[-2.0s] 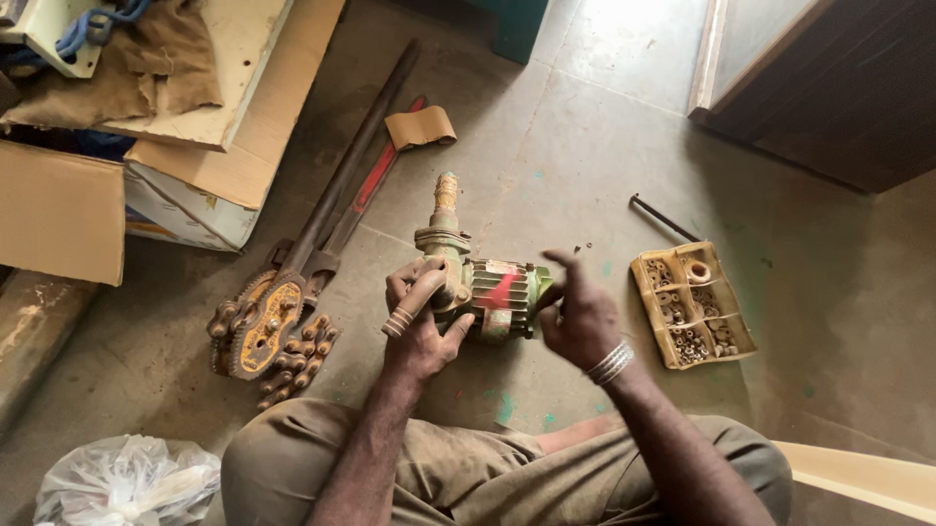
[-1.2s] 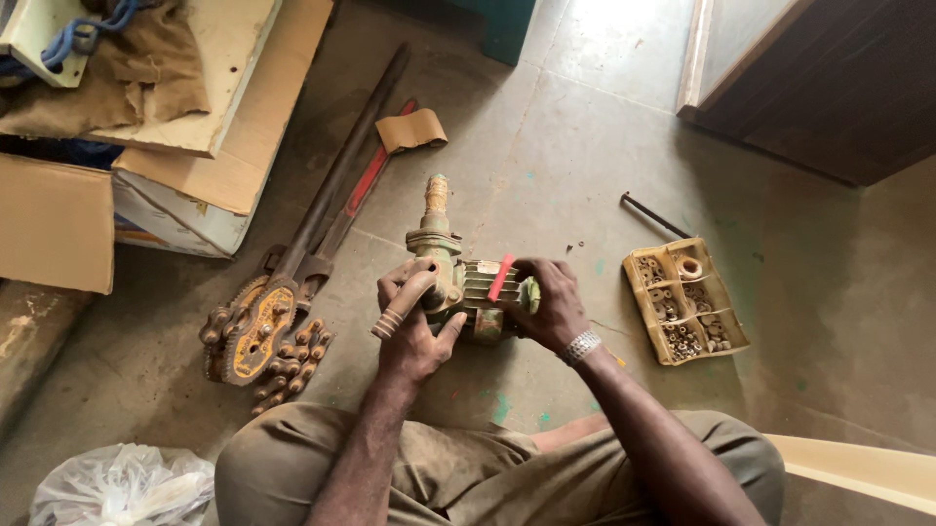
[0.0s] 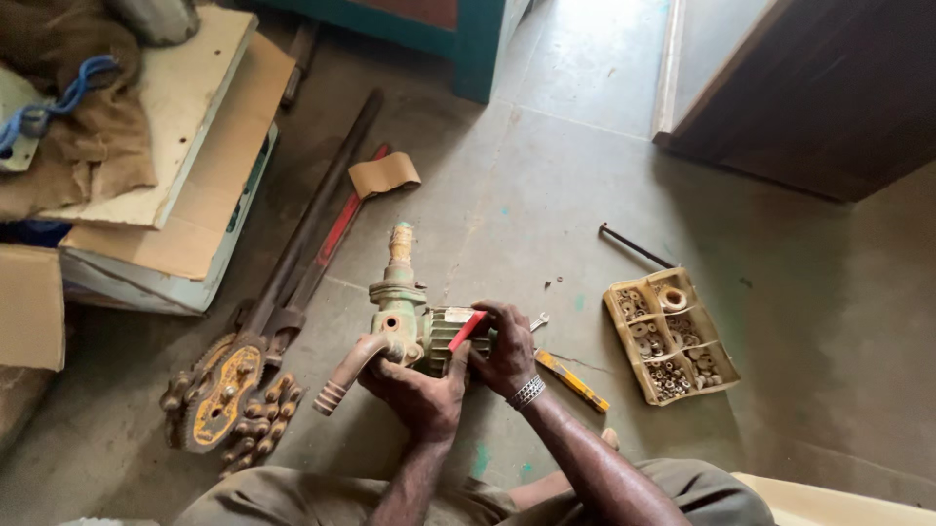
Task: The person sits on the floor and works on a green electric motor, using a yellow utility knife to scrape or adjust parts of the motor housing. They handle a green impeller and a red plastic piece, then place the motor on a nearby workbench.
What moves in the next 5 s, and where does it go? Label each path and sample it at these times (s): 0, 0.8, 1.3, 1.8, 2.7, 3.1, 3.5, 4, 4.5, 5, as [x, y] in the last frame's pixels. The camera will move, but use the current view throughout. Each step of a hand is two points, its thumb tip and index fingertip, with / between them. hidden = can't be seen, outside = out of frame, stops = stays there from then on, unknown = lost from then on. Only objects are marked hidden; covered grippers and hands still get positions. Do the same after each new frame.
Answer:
green electric pump motor: [433, 336] [433, 334] [430, 335] [433, 336] [430, 335] [428, 336] [424, 334] [423, 349] [413, 349] [426, 347]
red T-shaped handle: [467, 329] [466, 329] [466, 327] [468, 332] [463, 331] [460, 335] [459, 327] [437, 328] [432, 330] [439, 324]
left hand: [470, 346]/[376, 342] [467, 344]/[371, 341] [467, 344]/[375, 340] [469, 344]/[375, 339] [466, 341]/[373, 341] [464, 343]/[372, 343] [450, 347]/[368, 341] [408, 357]/[328, 343] [419, 383]/[375, 353] [426, 344]/[423, 324]
right hand: [466, 343]/[479, 302] [469, 348]/[480, 296] [464, 346]/[492, 300] [463, 345]/[488, 302] [463, 343]/[477, 303] [466, 342]/[472, 314] [460, 344]/[473, 299] [453, 354]/[459, 301] [443, 355]/[452, 330] [437, 367]/[443, 353]

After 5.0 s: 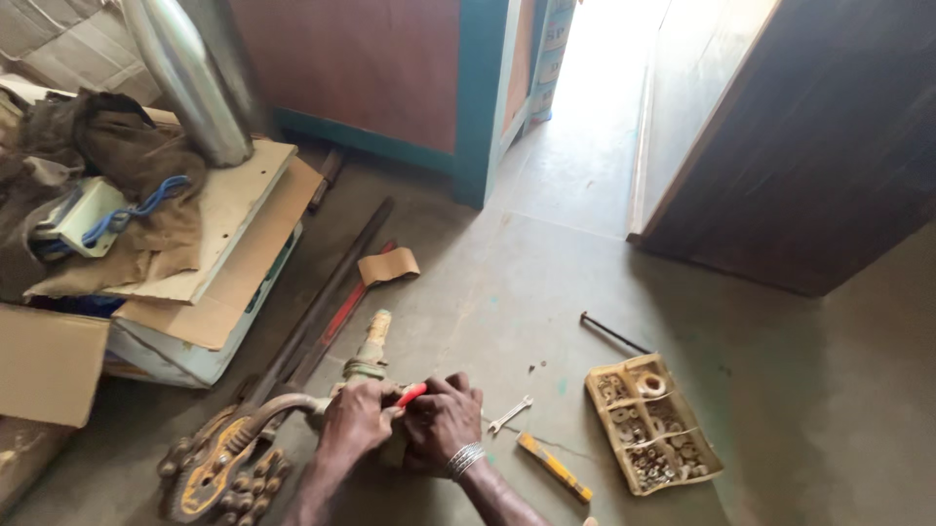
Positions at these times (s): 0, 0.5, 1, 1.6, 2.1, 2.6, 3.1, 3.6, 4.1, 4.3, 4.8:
green electric pump motor: [398, 415] [398, 433] [390, 437] [399, 436] [397, 436] [392, 428] stops
red T-shaped handle: [411, 394] [412, 410] [390, 427] [389, 415] [395, 411] [395, 412] [395, 413] [391, 410] [387, 408] [385, 399] [404, 399]
left hand: [399, 413]/[397, 394] [383, 424]/[398, 406] [400, 417]/[380, 386] [390, 420]/[399, 382] [404, 414]/[384, 418] [418, 462]/[417, 463] [395, 433]/[399, 410] [393, 416]/[403, 410] [406, 403]/[387, 416] [398, 409]/[384, 412] [393, 417]/[406, 396]
right hand: [405, 433]/[412, 420] [412, 427]/[410, 413] [420, 433]/[414, 405] [431, 422]/[430, 397] [437, 413]/[433, 400] [438, 416]/[431, 401] [440, 413]/[430, 397] [437, 415]/[431, 398] stops

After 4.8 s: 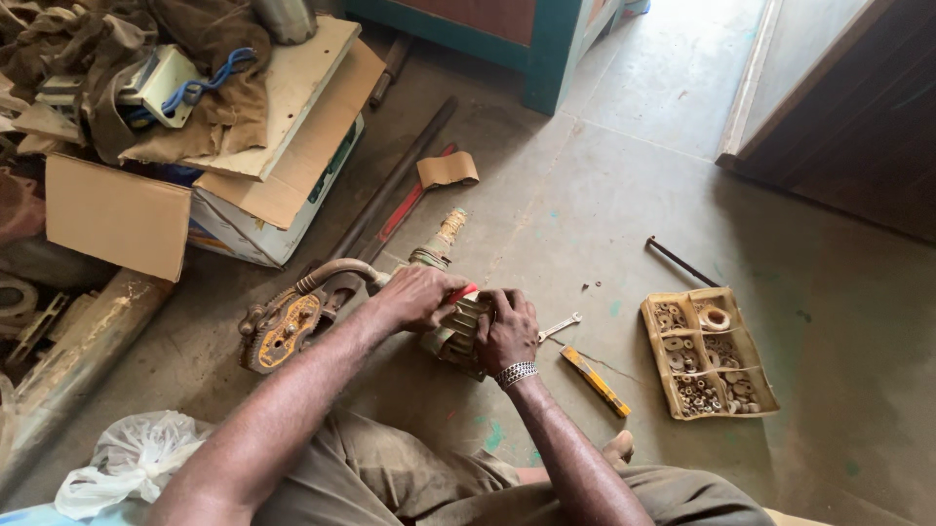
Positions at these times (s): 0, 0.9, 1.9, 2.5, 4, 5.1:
left hand: [450, 309]/[463, 292] [442, 308]/[452, 301] [466, 296]/[420, 300] [467, 296]/[451, 309] [477, 288]/[454, 285] [473, 270]/[460, 273]

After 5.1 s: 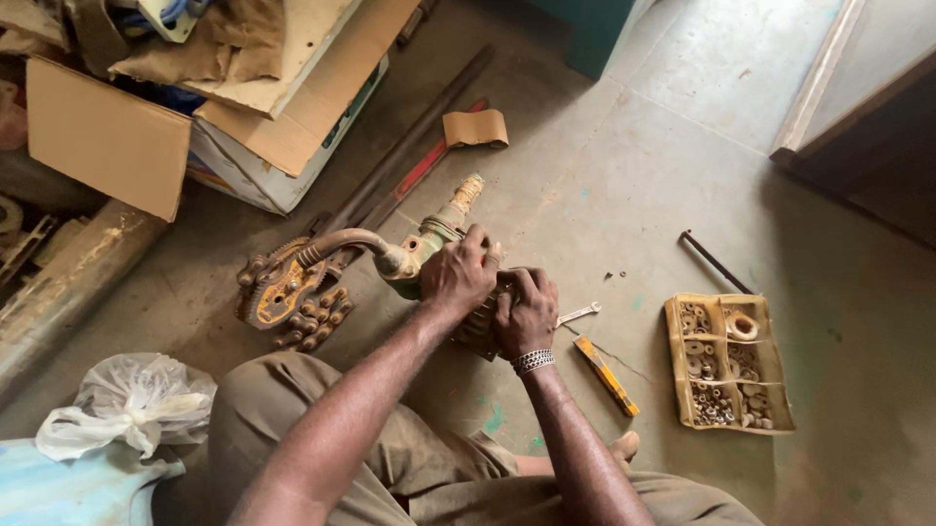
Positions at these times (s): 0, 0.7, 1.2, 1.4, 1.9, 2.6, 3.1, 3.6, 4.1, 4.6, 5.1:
left hand: [500, 242]/[484, 243] [488, 236]/[481, 235] [454, 341]/[456, 325] [439, 327]/[438, 321] [440, 313]/[435, 310] [462, 357]/[457, 311] [468, 341]/[447, 326] [450, 319]/[452, 314] [452, 325]/[455, 317] [500, 360]/[492, 329] [481, 343]/[464, 328]
right hand: [505, 291]/[501, 277] [505, 283]/[502, 269] [652, 284]/[656, 268] [620, 290]/[622, 256] [609, 297]/[606, 296] [608, 324]/[608, 317] [536, 341]/[541, 322] [502, 347]/[494, 328] [499, 350]/[497, 329] [536, 320]/[516, 306] [523, 321]/[509, 305]

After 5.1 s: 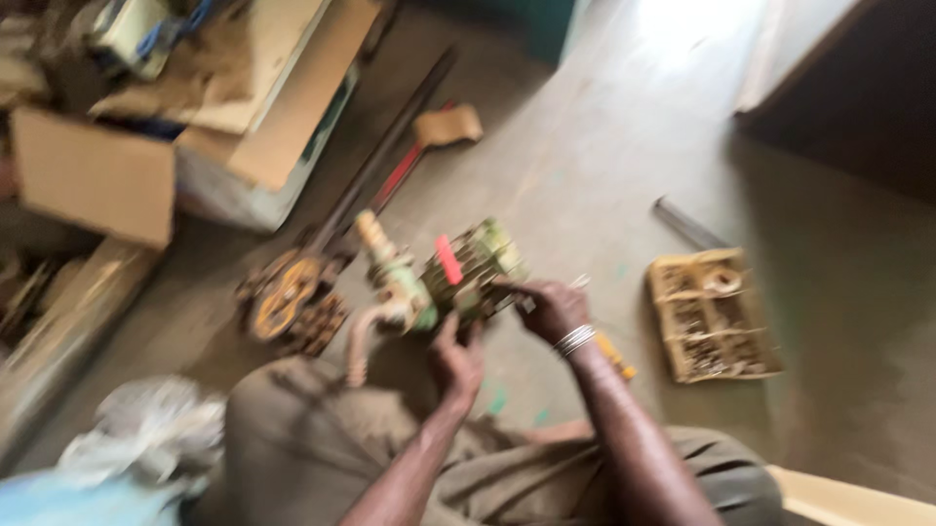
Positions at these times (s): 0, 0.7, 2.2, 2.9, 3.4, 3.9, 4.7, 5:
green electric pump motor: [445, 283] [450, 269] [441, 262] stops
red T-shaped handle: [448, 259] [448, 246] [442, 232] stops
left hand: [476, 324]/[458, 312] [423, 271]/[439, 271] [509, 309]/[507, 298] [493, 306]/[489, 298] [489, 299]/[493, 299] [489, 303]/[496, 301] [481, 303]/[491, 308] [478, 297]/[489, 302]
right hand: [514, 296]/[500, 282] [515, 293]/[497, 275] [553, 272]/[505, 266] [511, 310]/[510, 305] [507, 304]/[506, 296] [500, 309]/[499, 299] [487, 310]/[484, 295] [487, 305]/[486, 294]

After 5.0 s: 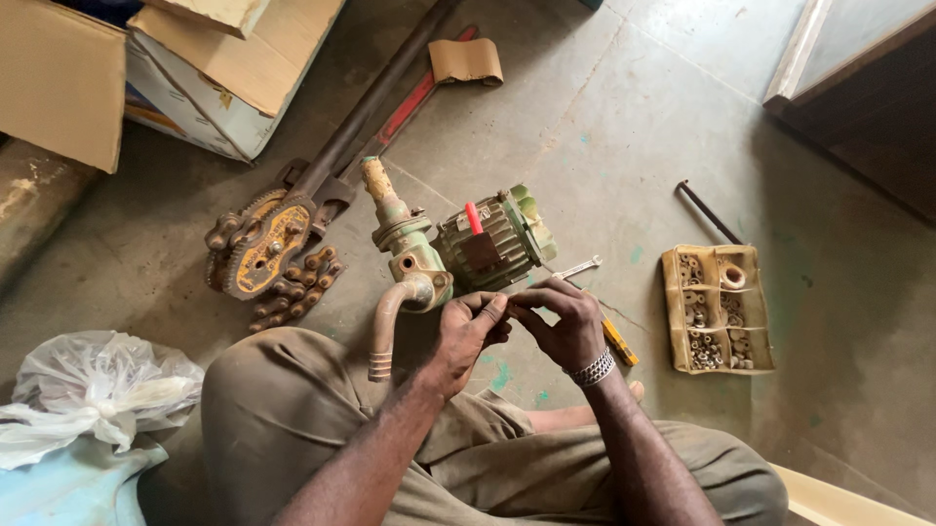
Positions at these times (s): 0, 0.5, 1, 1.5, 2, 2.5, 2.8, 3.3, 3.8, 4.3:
small screw: [507, 300] [526, 267] [526, 265] hidden hidden hidden hidden hidden hidden hidden
left hand: [502, 296]/[512, 302] [355, 285]/[367, 281] [414, 260]/[384, 226] [444, 288]/[386, 269] [442, 287]/[385, 267] [444, 286]/[387, 267] [444, 287]/[388, 267] [443, 286]/[385, 265] [443, 291]/[387, 272] [447, 290]/[388, 272]
right hand: [515, 307]/[518, 296] [529, 275]/[532, 262] [529, 270]/[532, 258] [525, 260]/[529, 249] [521, 262]/[523, 251] stops

